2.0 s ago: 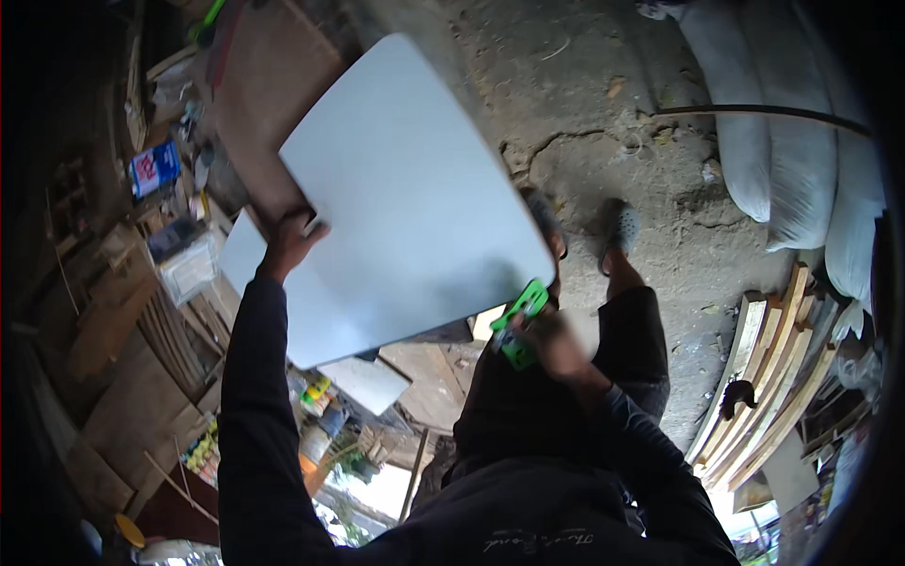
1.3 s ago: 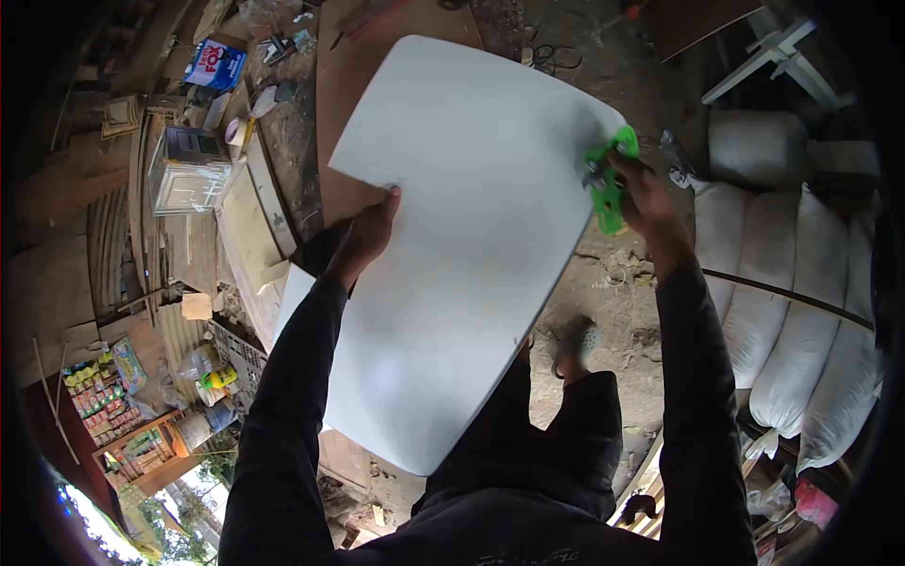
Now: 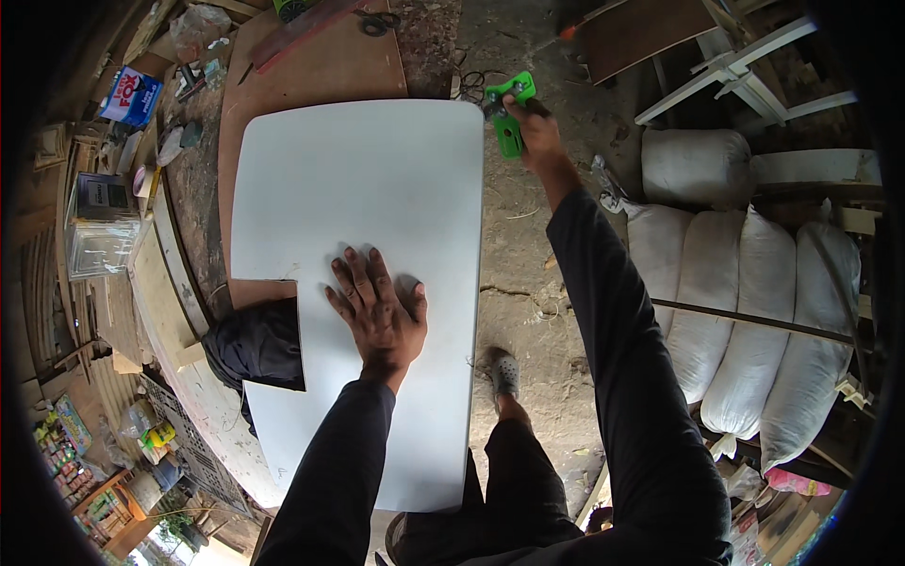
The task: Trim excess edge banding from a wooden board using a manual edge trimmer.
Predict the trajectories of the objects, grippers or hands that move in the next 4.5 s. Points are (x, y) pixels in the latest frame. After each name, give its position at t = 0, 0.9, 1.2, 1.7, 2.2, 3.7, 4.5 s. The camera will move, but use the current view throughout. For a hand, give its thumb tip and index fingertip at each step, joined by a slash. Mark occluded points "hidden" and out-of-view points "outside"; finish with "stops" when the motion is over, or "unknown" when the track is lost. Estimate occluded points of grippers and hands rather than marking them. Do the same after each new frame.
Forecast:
green manual edge trimmer: (509, 110) (480, 97) (481, 96) (481, 93) (493, 107) (502, 128) (499, 183)
right hand: (510, 102)/(510, 98) (477, 84)/(478, 90) (476, 84)/(476, 90) (477, 83)/(479, 91) (488, 96)/(490, 105) (501, 113)/(502, 115) (500, 173)/(502, 172)

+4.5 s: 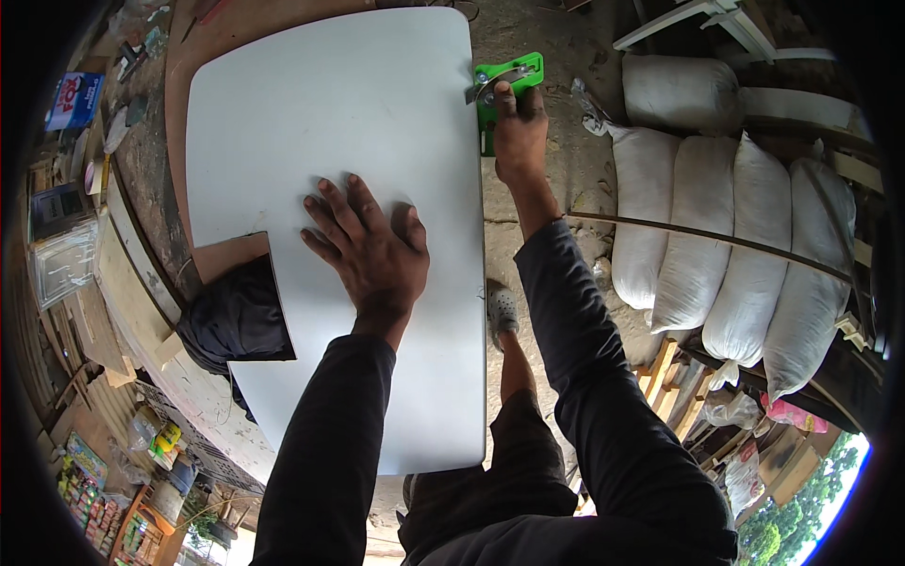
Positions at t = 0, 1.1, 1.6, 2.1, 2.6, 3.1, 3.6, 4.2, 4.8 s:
white notched wooden board: (353, 219) (367, 306) (379, 326) (380, 342) (382, 349) (380, 350) (395, 365) (396, 385) hidden
green manual edge trimmer: (502, 93) (506, 218) (507, 299) (500, 404) (489, 443) (580, 428) (525, 437) (517, 424) (509, 432)
thin curled strip of edge banding: hidden (607, 282) (578, 387) (517, 470) (513, 488) (507, 483) stops
left hand: (406, 212)/(351, 179) (428, 352)/(405, 310) (423, 338)/(399, 303) (423, 330)/(393, 293) (423, 329)/(387, 290) (418, 320)/(383, 281) (418, 372)/(415, 336) (409, 393)/(414, 367) unknown
right hand: (503, 81)/(503, 82) (508, 212)/(509, 201) (511, 299)/(511, 285) (502, 407)/(502, 398) (488, 450)/(486, 442) (581, 434)/(583, 433) (527, 443)/(534, 422) (522, 427)/(526, 409) (515, 435)/(516, 423)

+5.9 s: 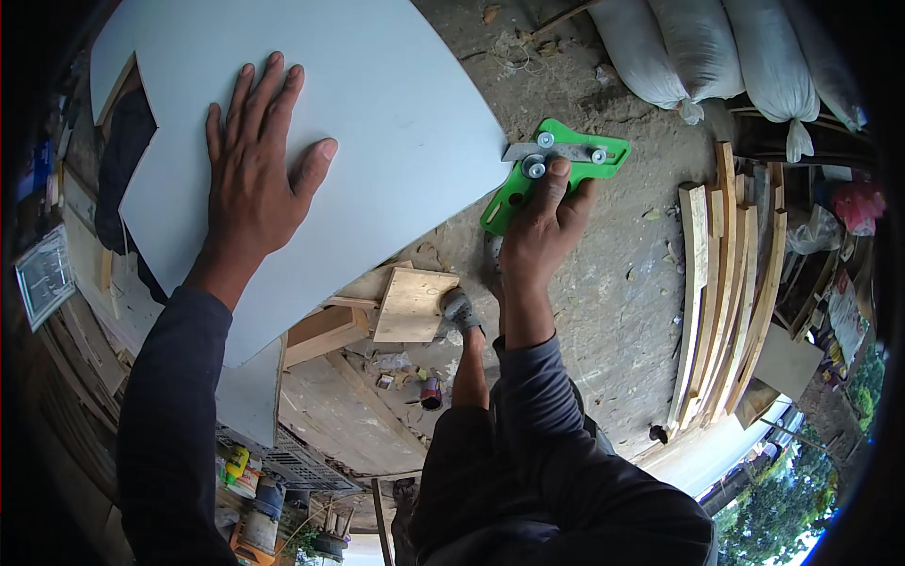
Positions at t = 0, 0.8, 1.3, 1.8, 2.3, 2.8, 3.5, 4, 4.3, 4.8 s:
white notched wooden board: (290, 120) (291, 127) (289, 129) (293, 128) (286, 117) (275, 111) (208, 75) (243, 85) (250, 87) (263, 91)
green manual edge trimmer: (549, 167) (541, 180) (523, 210) (497, 219) (601, 213) (493, 269) (651, 346) (519, 160) (509, 181) (480, 225)
left hand: (319, 139)/(298, 69) (316, 135)/(297, 67) (318, 137)/(297, 67) (319, 142)/(297, 68) (313, 144)/(292, 70) (314, 134)/(301, 77) (478, 175)/(431, 127) (358, 138)/(330, 79) unknown
right hand: (568, 162)/(560, 156) (552, 177)/(549, 174) (538, 207)/(527, 213) (508, 223)/(507, 226) (591, 216)/(600, 207) (504, 277)/(506, 266) (648, 328)/(654, 315) (528, 179)/(527, 158) (502, 210)/(502, 190) (466, 231)/(483, 218)

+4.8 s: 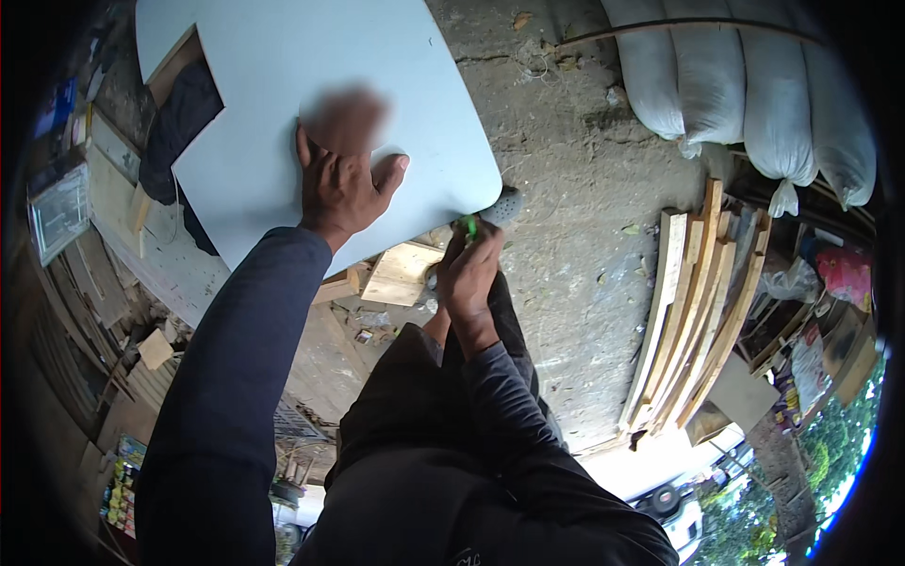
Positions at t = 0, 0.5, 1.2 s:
green manual edge trimmer: (471, 228) (484, 205) (463, 219)
right hand: (460, 230)/(474, 224) (475, 222)/(485, 209) (453, 245)/(461, 235)

